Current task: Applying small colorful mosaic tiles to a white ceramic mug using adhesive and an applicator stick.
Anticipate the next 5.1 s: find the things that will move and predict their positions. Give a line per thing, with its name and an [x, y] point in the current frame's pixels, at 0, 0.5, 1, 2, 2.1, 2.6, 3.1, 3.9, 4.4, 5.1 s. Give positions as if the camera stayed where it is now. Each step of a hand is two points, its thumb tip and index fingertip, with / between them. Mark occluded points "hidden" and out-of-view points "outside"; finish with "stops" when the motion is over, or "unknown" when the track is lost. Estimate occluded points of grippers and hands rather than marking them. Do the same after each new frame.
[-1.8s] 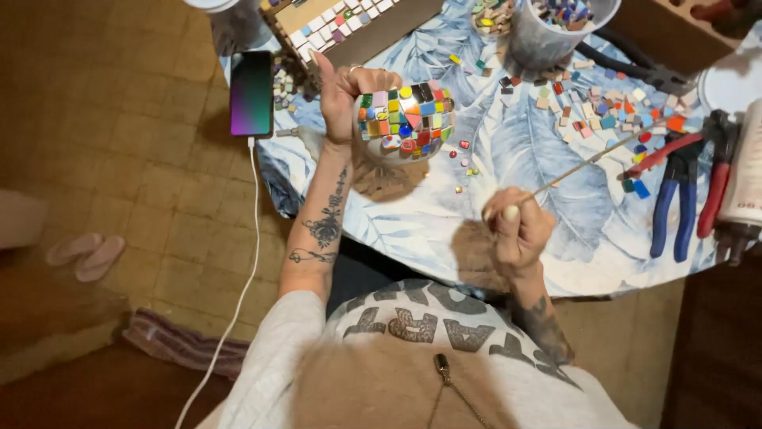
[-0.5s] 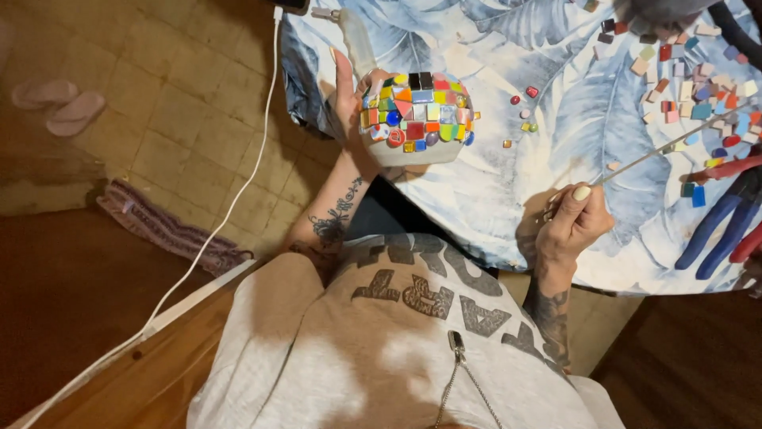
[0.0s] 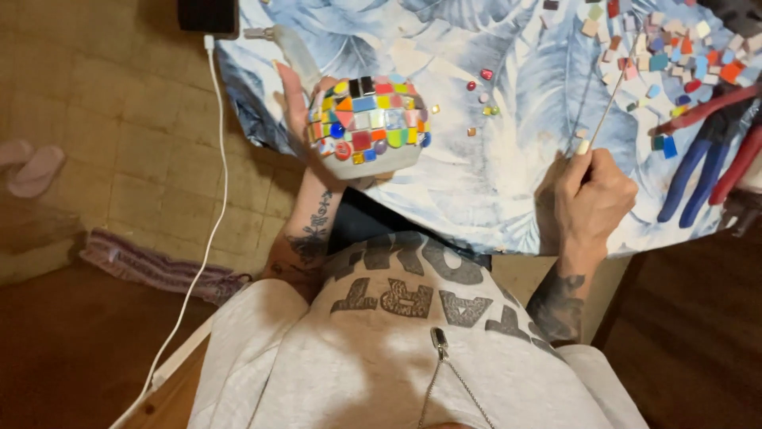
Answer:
mosaic-tiled ceramic mug: [368, 126] [368, 133] [369, 135] [394, 123] [400, 131] [405, 147] [403, 158] [403, 155] [404, 154] [402, 147]
thin applicator stick: [607, 107] [603, 98] [596, 125] stops
left hand: [277, 62]/[319, 120] [274, 67]/[321, 125] [278, 68]/[329, 122] [295, 58]/[366, 115] [298, 64]/[375, 120] [301, 73]/[357, 139] [308, 92]/[355, 154] [313, 90]/[357, 149] [315, 90]/[359, 148] [313, 89]/[351, 144]
right hand: [588, 151]/[589, 186] [550, 134]/[564, 131] [486, 168]/[488, 173] [448, 191]/[451, 202] [444, 195]/[446, 206] [470, 220]/[467, 213] [425, 211]/[423, 206] [428, 200]/[422, 198] [430, 199]/[425, 197] [430, 210]/[422, 201]

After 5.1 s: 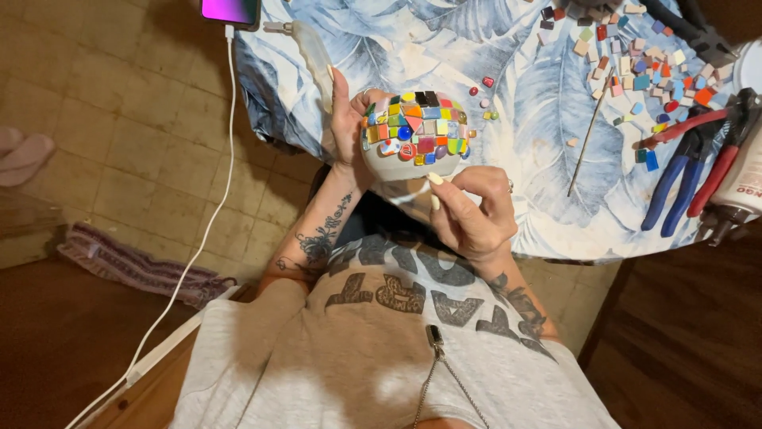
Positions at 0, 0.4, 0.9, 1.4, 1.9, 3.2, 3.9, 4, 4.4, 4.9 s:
mosaic-tiled ceramic mug: [416, 135] [418, 139] [419, 140] [419, 141] [419, 141] [408, 135] [417, 114] [425, 116] [455, 128] [403, 127]
left hand: [336, 73]/[368, 128] [340, 73]/[374, 130] [339, 73]/[373, 131] [340, 73]/[374, 133] [340, 74]/[374, 132] [319, 65]/[361, 126] [351, 66]/[403, 110] [358, 68]/[409, 112] [368, 71]/[425, 123] [311, 30]/[367, 113]
right hand: [442, 189]/[436, 179] [418, 203]/[423, 174] [424, 201]/[423, 170] [434, 211]/[429, 183] [438, 192]/[442, 171] [488, 172]/[512, 142] [479, 186]/[469, 197] [464, 183]/[460, 174] [458, 172]/[447, 145] [423, 205]/[438, 161]

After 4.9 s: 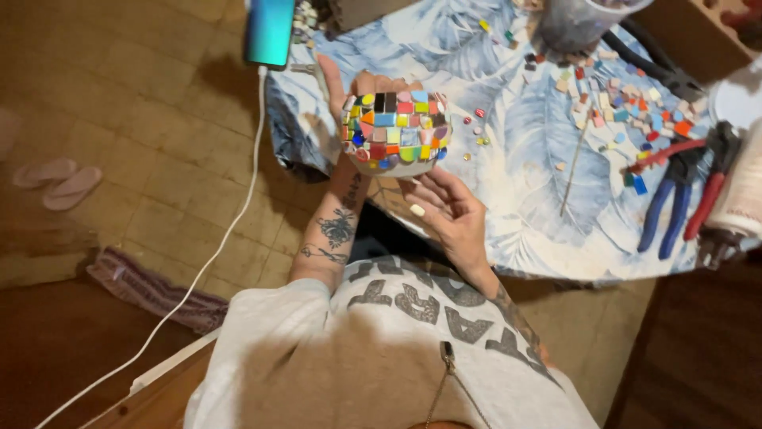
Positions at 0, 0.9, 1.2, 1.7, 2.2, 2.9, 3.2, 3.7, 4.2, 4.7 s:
mosaic-tiled ceramic mug: [395, 133] [334, 127] [363, 125] [368, 140] [313, 152] [331, 148] [344, 151] [360, 146] [404, 162] [481, 139]
left hand: [323, 56]/[365, 120] [281, 57]/[316, 113] [288, 61]/[327, 118] [298, 69]/[337, 128] [283, 60]/[312, 129] [287, 69]/[320, 122] [290, 75]/[328, 122] [329, 80]/[358, 121] [366, 76]/[399, 103] [370, 93]/[448, 83]
right hand: [416, 208]/[430, 171] [422, 203]/[421, 201] [422, 203]/[423, 203] [422, 205]/[422, 207] [422, 203]/[423, 207] [423, 205]/[424, 207] [421, 206]/[423, 208] [413, 206]/[436, 177] [406, 211]/[496, 112] [474, 195]/[531, 97]

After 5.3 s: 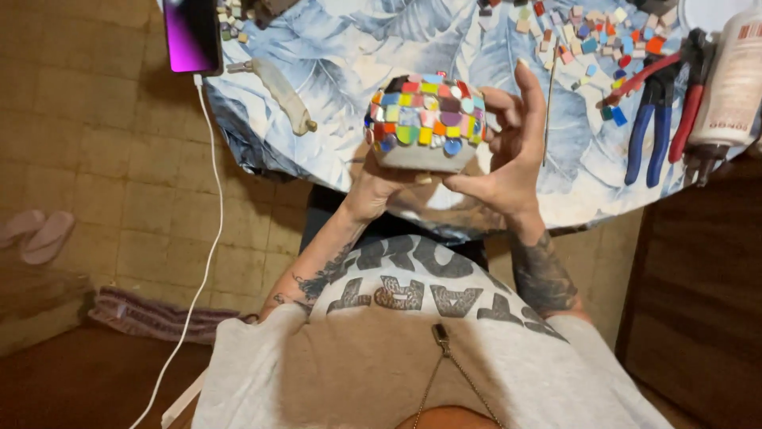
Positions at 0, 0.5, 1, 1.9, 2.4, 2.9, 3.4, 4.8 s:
mosaic-tiled ceramic mug: [425, 124] [439, 128] [432, 131] [424, 125] [430, 122] [430, 121] [430, 121] [347, 91]
white glue bottle: [732, 89] [732, 89] [713, 115] [687, 151] [638, 166] [627, 165] [632, 172] [707, 86]
left hand: [427, 183]/[428, 136] [418, 178]/[429, 141] [411, 171]/[419, 125] [404, 156]/[425, 124] [412, 154]/[430, 124] [409, 156]/[429, 128] [410, 154]/[429, 128] [330, 128]/[340, 89]
right hand: [444, 173]/[522, 71] [457, 163]/[536, 59] [631, 78]/[706, 39] [671, 152]/[683, 130] [570, 173]/[695, 218] [558, 164]/[670, 207] [559, 171]/[667, 215] [615, 51]/[629, 39]

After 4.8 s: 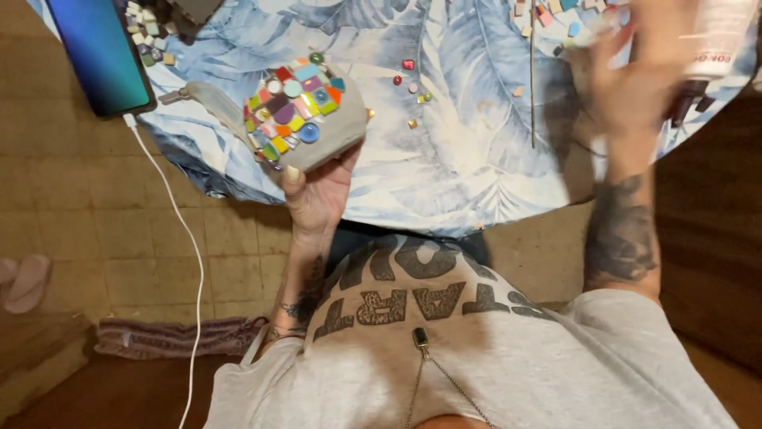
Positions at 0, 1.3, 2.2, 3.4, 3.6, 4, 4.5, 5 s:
mosaic-tiled ceramic mug: [305, 116] [322, 121] [322, 118] [322, 118] [320, 118] [315, 117] [317, 112] [311, 115]
small round red tile: [396, 80] [343, 126] [333, 122] [339, 121] [366, 122] [352, 119] [325, 116] hidden
left hand: [294, 170]/[297, 108] [315, 166]/[315, 109] [313, 165]/[325, 112] [315, 163]/[321, 123] [308, 161]/[323, 120] [303, 165]/[310, 112] stops
right hand: [604, 20]/[620, 5] [317, 134]/[325, 104] [315, 128]/[310, 105] [331, 170]/[316, 123] [341, 172]/[331, 123] [343, 151]/[341, 133] [327, 134]/[327, 124] [337, 185]/[316, 127]

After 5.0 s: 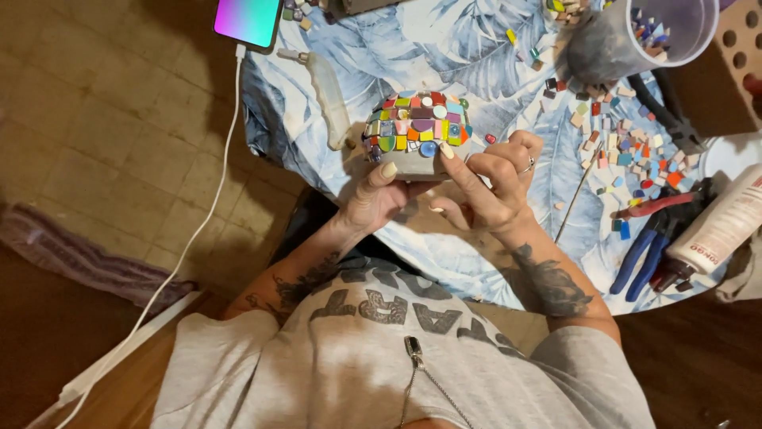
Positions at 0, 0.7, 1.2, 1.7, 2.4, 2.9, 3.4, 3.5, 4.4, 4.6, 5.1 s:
thin applicator stick: [577, 191] [577, 191] [577, 191] [577, 191] [577, 191] [577, 191] [577, 191] [581, 180] hidden hidden [634, 125]
small round red tile: hidden hidden [440, 148] [447, 152] [450, 151] [446, 150] [443, 160] [448, 165] [452, 167] [454, 166] [451, 160]
left hand: [394, 169]/[415, 135] [406, 176]/[419, 153] [392, 168]/[414, 137] [397, 169]/[415, 132] [400, 169]/[415, 130] [397, 170]/[413, 134] [397, 175]/[416, 128] [401, 176]/[420, 130] stops
right hand: [434, 207]/[442, 153] [448, 193]/[450, 162] [458, 187]/[459, 161] [456, 162]/[462, 164] [458, 158]/[464, 161] [465, 161]/[460, 161] [568, 211]/[588, 212] [569, 218]/[579, 220] [611, 196]/[614, 195] [724, 164]/[717, 151] [578, 136]/[562, 137]

